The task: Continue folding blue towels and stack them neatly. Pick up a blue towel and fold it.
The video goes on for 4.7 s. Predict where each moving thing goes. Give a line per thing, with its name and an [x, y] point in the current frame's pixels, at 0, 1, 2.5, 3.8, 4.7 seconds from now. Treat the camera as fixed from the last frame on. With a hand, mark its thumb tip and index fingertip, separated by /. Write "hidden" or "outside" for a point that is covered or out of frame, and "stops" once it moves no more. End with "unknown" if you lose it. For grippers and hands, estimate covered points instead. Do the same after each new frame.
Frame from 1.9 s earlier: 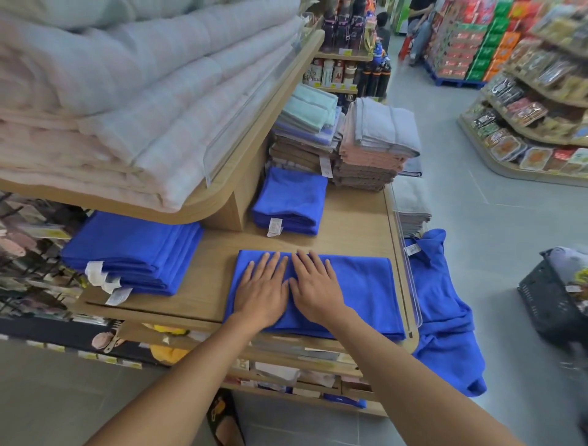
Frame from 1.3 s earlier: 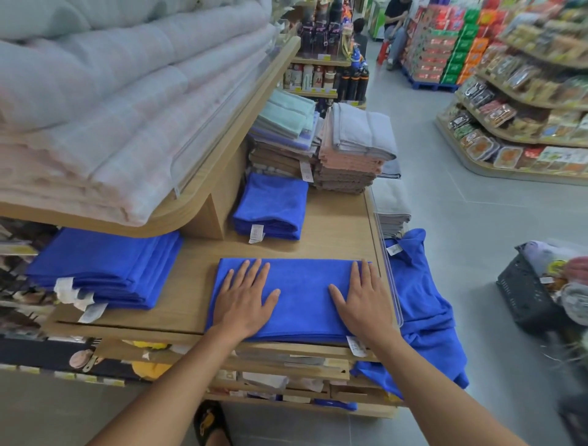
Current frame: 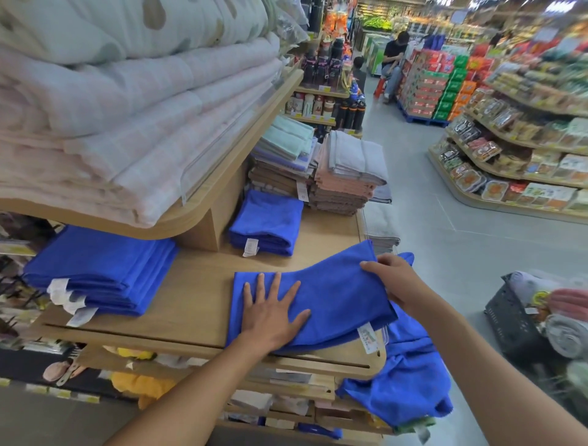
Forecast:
blue towel: [311, 305] [290, 309] [299, 296] [269, 209] [269, 209]
blue towel: [409, 359] [409, 359] [409, 359] [409, 359] [413, 324]
left hand: [308, 309]/[295, 277] [239, 304]/[242, 287] [282, 280]/[254, 264] [268, 250]/[267, 227] [338, 300]/[339, 285]
right hand: [361, 263]/[365, 271] [263, 289]/[269, 291] [312, 288]/[314, 274] [332, 234]/[331, 228] [408, 315]/[406, 318]

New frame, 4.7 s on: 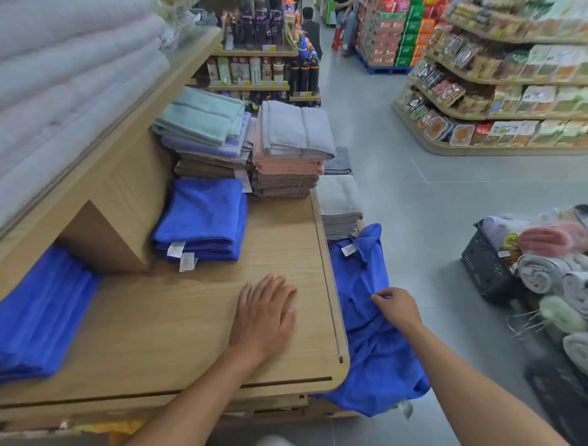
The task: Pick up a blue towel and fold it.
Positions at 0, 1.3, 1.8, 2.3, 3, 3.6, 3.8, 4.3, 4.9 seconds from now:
blue towel: [369, 326] [308, 259] [249, 344] [253, 314] [244, 420] [198, 390] [201, 398] [206, 396] outside
left hand: [291, 305]/[292, 285] [287, 260]/[300, 261] [227, 336]/[228, 341] [231, 349]/[244, 350] [252, 287]/[264, 294] [147, 356]/[138, 338] [223, 301]/[232, 284] [235, 269]/[232, 279] [206, 269]/[211, 279]
right hand: [374, 300]/[372, 303] [390, 28]/[364, 38] [271, 250]/[264, 243] [239, 390]/[240, 374] [223, 437]/[235, 437] [248, 338]/[263, 358] [250, 343]/[267, 362] [255, 344]/[246, 341] [207, 345]/[205, 352]

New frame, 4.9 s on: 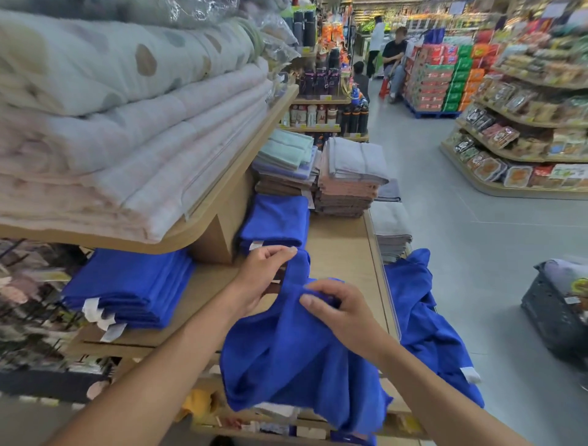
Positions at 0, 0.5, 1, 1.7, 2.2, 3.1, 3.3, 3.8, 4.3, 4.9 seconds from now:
blue towel: [299, 351] [300, 337] [297, 249] [299, 167] [326, 177] [337, 178] [335, 203] [304, 368] [294, 316] [291, 313]
left hand: [297, 248]/[298, 258] [304, 250]/[310, 257] [312, 124]/[321, 132] outside outside/[246, 6] [218, 15]/[228, 35] [174, 41]/[182, 50] [198, 274]/[204, 274] [218, 239]/[219, 242] [218, 302]/[226, 304]
right hand: [301, 296]/[299, 301] [308, 256]/[317, 266] [322, 181]/[323, 192] [386, 171]/[385, 184] [450, 163]/[445, 166] [494, 122]/[499, 100] [549, 125]/[530, 129] [408, 280]/[407, 278] [366, 246]/[367, 249] [361, 296]/[359, 286]

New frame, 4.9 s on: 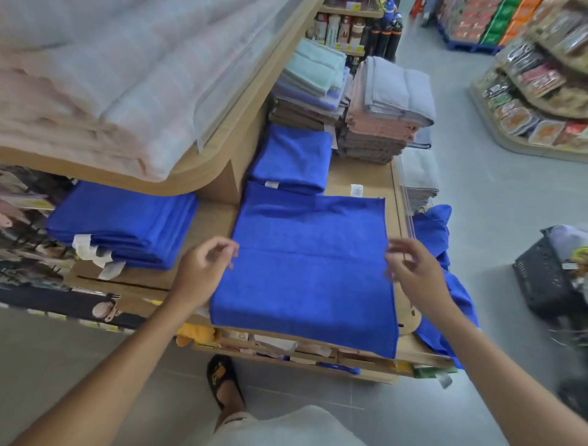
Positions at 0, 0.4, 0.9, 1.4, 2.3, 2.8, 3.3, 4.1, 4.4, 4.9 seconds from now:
blue towel: [308, 267] [308, 267] [305, 277] [303, 268] [309, 273] [306, 260] [304, 249] [303, 276] stops
left hand: [229, 248]/[238, 252] [224, 322]/[230, 329] [211, 343]/[214, 338] [200, 324]/[201, 319] [256, 205]/[246, 205] unknown
right hand: [389, 256]/[388, 244] [382, 347]/[383, 353] [387, 356]/[384, 372] [381, 344]/[387, 338] [372, 214]/[370, 197] [384, 181]/[383, 183] [394, 185]/[389, 187] [371, 307]/[371, 311] [291, 250]/[291, 230] [347, 262]/[372, 240]

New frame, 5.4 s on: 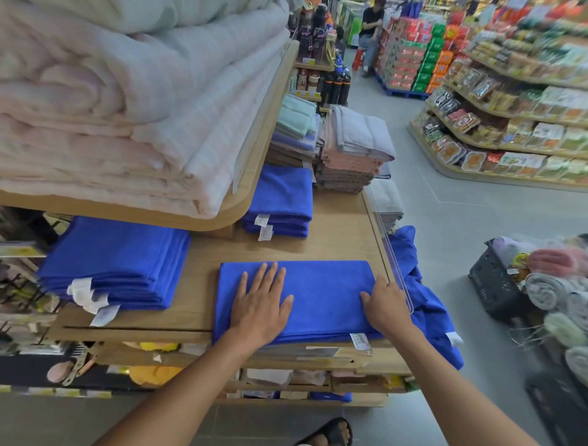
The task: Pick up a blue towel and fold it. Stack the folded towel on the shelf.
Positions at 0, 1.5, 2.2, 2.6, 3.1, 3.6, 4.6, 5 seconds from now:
blue towel: [301, 301] [275, 300] [257, 299] [257, 299] [263, 297] [259, 290] [279, 183] [281, 185]
left hand: [290, 294]/[279, 265] [258, 287]/[254, 265] [200, 287]/[203, 264] [247, 283]/[240, 256] [246, 285]/[241, 260] [243, 277]/[202, 245] [264, 196]/[264, 196] [258, 211]/[248, 200]
right hand: [365, 293]/[377, 288] [273, 254]/[290, 250] [244, 270]/[242, 277] [256, 291]/[267, 263] [282, 282]/[303, 265] [268, 279]/[270, 272] [297, 184]/[303, 182] [315, 192]/[318, 191]

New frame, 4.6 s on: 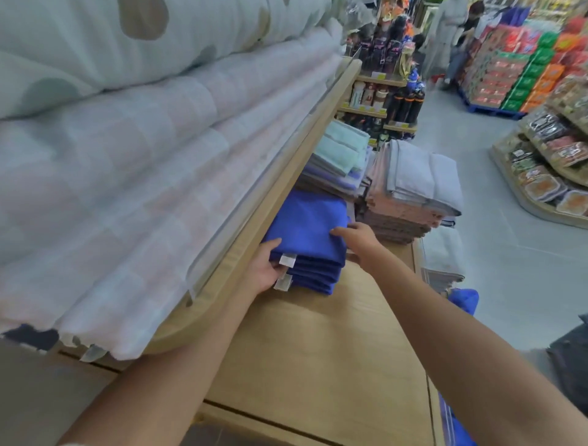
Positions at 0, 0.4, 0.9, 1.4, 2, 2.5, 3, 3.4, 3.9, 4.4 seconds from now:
blue towel: [464, 303] [464, 303] [464, 303] [494, 382] outside outside [430, 352] [325, 361] [297, 419] outside
left hand: [286, 243]/[286, 242] [274, 261]/[267, 246] [367, 353]/[370, 324] [370, 355]/[373, 325] [430, 406]/[428, 370] outside/[499, 401] [389, 404]/[409, 407] [273, 395]/[277, 366] [287, 437]/[277, 424] [248, 377]/[284, 397]
right hand: [328, 231]/[336, 228] [348, 246]/[353, 244] [463, 375]/[460, 363] [460, 397]/[463, 399] [547, 334]/[539, 335] outside outside [377, 222]/[385, 213] [358, 312]/[355, 315] [309, 425]/outside

